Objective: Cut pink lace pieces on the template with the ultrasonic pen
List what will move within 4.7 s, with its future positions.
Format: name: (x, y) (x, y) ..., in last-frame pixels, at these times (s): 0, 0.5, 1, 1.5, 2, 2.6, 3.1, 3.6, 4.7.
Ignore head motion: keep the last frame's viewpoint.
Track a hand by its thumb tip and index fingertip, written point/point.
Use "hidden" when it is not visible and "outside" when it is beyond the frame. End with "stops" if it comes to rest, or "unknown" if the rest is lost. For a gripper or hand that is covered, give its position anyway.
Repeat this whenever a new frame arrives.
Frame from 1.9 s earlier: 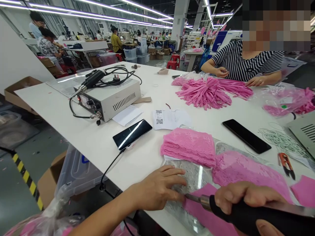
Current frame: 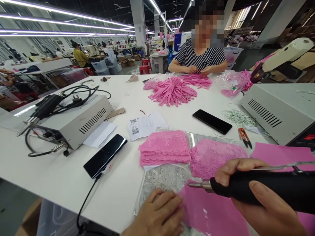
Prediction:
black ultrasonic pen with metal tip: (261, 187) (247, 190) (246, 192) (236, 198) (301, 216) outside outside outside outside
left hand: (186, 223)/(185, 211) (180, 225)/(181, 214) (174, 229)/(177, 217) (173, 230)/(177, 218) (168, 233)/(174, 224) (230, 230)/(228, 220) (226, 197)/(232, 199) (223, 189)/(229, 195) (232, 203)/(242, 201)
right hand: (251, 175)/(243, 171) (238, 182)/(232, 175) (238, 183)/(232, 178) (229, 193)/(223, 186) unknown

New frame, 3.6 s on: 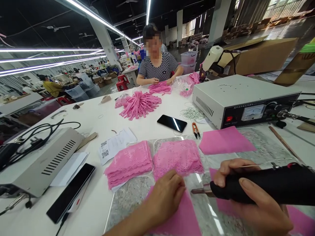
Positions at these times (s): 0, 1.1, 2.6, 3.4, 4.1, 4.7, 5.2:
black ultrasonic pen with metal tip: (258, 186) (256, 190) (223, 182) (208, 181) (188, 183) (229, 178) (237, 187)
left hand: (180, 188)/(183, 192) (179, 199)/(187, 195) (165, 209)/(171, 199) (153, 211)/(158, 203) (149, 216)/(154, 207) (147, 218)/(152, 211) (194, 231)/(197, 231)
right hand: (239, 177)/(235, 171) (246, 178)/(239, 169) (219, 172)/(218, 169) (200, 174)/(202, 171) (183, 175)/(185, 174) (221, 168)/(224, 163) (227, 179)/(226, 175)

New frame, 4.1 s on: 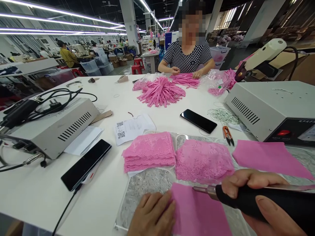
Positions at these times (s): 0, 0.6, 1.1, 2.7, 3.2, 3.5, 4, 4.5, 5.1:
black ultrasonic pen with metal tip: (263, 201) outside outside outside outside outside (265, 202) (259, 199) outside
left hand: (172, 213)/(175, 204) (169, 214)/(173, 208) outside outside outside outside (184, 221)/(185, 207) (183, 221)/(183, 206) (236, 234)/(238, 229)
right hand: (253, 188)/(252, 188) outside outside outside outside unknown

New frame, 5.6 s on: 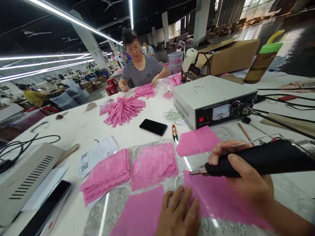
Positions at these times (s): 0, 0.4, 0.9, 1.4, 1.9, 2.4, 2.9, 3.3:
black ultrasonic pen with metal tip: (253, 161) (237, 164) (230, 163) (237, 163) (228, 176) (222, 176) (227, 183) (223, 183)
left hand: (197, 213)/(198, 201) (207, 219)/(202, 203) (207, 222)/(202, 203) (206, 223)/(201, 206) (201, 231)/(198, 221) (204, 235)/(199, 221) outside/(197, 222) (204, 234)/(197, 219)
right hand: (227, 154)/(226, 151) (219, 156)/(217, 151) (215, 156)/(213, 152) (222, 155)/(221, 153) (223, 167)/(221, 163) (218, 167)/(218, 165) (225, 176)/(220, 173) (220, 178)/(215, 176)

